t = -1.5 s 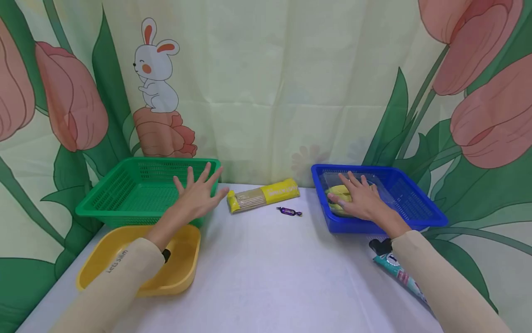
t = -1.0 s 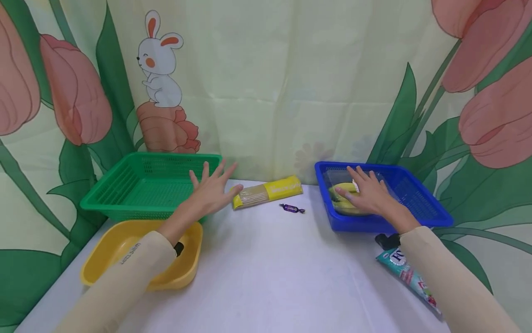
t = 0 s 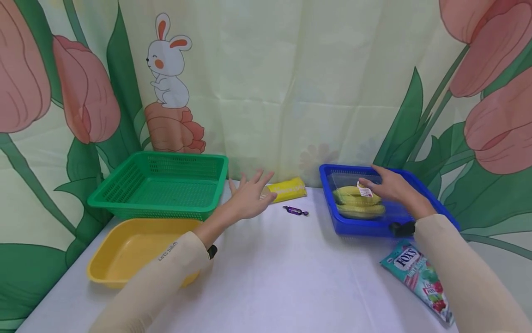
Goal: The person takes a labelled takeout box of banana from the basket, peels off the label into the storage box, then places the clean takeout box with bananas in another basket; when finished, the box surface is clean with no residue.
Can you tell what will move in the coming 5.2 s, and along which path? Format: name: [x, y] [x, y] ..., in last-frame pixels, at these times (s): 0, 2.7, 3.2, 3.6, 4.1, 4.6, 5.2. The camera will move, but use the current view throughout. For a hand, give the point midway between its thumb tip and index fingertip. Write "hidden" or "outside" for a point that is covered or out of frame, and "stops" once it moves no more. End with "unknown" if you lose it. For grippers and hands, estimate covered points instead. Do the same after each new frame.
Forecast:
clear plastic takeout box of bananas: [358, 199] hidden hidden hidden [364, 181] [349, 176] [317, 184]
white banana label sticker: [364, 190] hidden hidden hidden [369, 170] [354, 164] [320, 170]
left hand: [278, 183] [339, 208] [336, 206] [327, 197] [320, 178] [310, 167] [284, 165]

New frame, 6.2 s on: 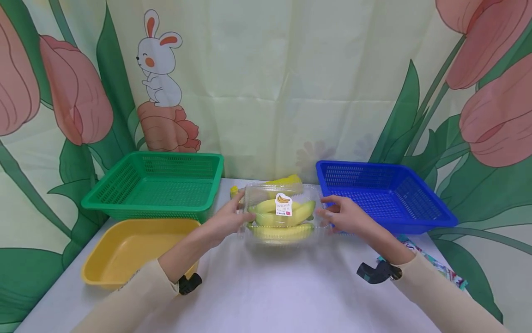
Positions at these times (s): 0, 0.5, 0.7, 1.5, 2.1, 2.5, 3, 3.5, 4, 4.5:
clear plastic takeout box of bananas: [282, 215] [277, 233] [278, 237] stops
white banana label sticker: [283, 204] [279, 223] [280, 227] [279, 229] stops
left hand: [252, 202] [249, 219] [252, 222] [258, 228] stops
right hand: [321, 208] [316, 227] [317, 229] [316, 233] [319, 228] [309, 218] [287, 214] [278, 217] [276, 219] [277, 222]

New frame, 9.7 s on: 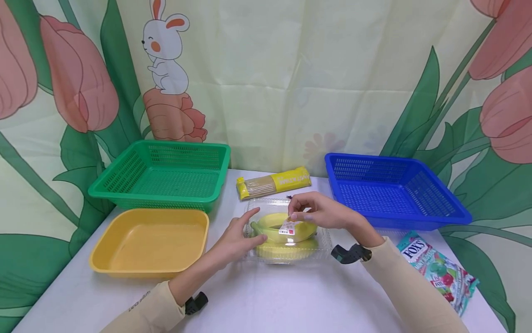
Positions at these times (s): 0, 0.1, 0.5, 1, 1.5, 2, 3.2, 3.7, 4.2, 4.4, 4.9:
white banana label sticker: [288, 227] [287, 227] [289, 226] [291, 225] [294, 224] [295, 224] [291, 217] [288, 211] [272, 209] [265, 207] [239, 207]
left hand: [265, 223] [265, 223] [265, 223] [265, 223] [266, 224] [266, 223] [266, 222] [255, 216] [226, 214] [205, 213] [144, 207]
right hand: [293, 219] [293, 219] [295, 219] [297, 218] [299, 216] [299, 215] [298, 210] [291, 208] [279, 206] [272, 204] [244, 206]

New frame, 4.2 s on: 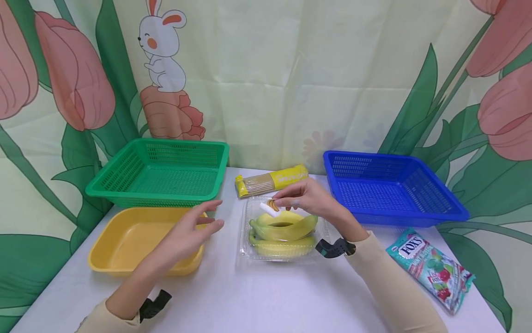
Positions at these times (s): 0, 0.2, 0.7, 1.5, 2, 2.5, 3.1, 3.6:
white banana label sticker: [271, 207] [264, 206] [237, 206] [206, 218] [196, 220] [176, 229] [167, 244] [172, 250]
yellow plastic tray: [150, 240] [150, 240] [150, 240] [150, 240] [155, 243] [172, 250] stops
left hand: [225, 213] [203, 212] [142, 206] [109, 220] [117, 227] [135, 235] stops
right hand: [278, 204] [270, 203] [242, 204] [212, 215] [202, 216] [182, 224] [172, 239] [174, 247]

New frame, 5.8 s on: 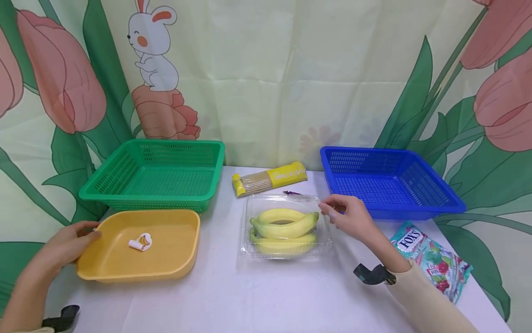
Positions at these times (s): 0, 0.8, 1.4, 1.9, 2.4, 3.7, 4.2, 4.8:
clear plastic takeout box of bananas: [283, 228] [283, 228] [283, 228] [281, 228] [281, 229] [253, 188] [235, 169] [195, 155]
right hand: [323, 209] [332, 213] [325, 222] [323, 224] [322, 224] [302, 187] [282, 170] [247, 188]

